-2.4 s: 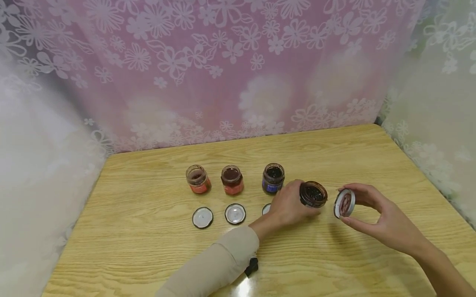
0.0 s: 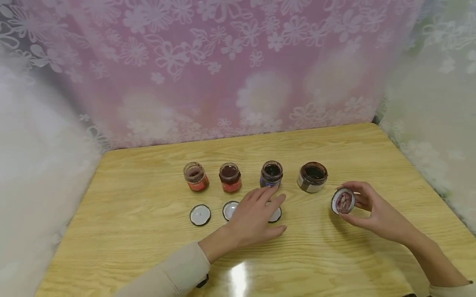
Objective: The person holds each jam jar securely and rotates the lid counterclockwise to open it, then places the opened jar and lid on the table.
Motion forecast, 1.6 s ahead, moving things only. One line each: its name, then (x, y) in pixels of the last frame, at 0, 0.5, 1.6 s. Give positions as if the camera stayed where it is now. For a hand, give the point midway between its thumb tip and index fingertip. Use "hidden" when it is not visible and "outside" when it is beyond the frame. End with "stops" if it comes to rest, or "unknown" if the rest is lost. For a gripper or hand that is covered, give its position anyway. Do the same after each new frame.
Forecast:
jam-stained lid: (343, 202) (330, 207) (317, 213)
left hand: (291, 210) (271, 215) (261, 222)
right hand: (346, 200) (332, 206) (320, 214)

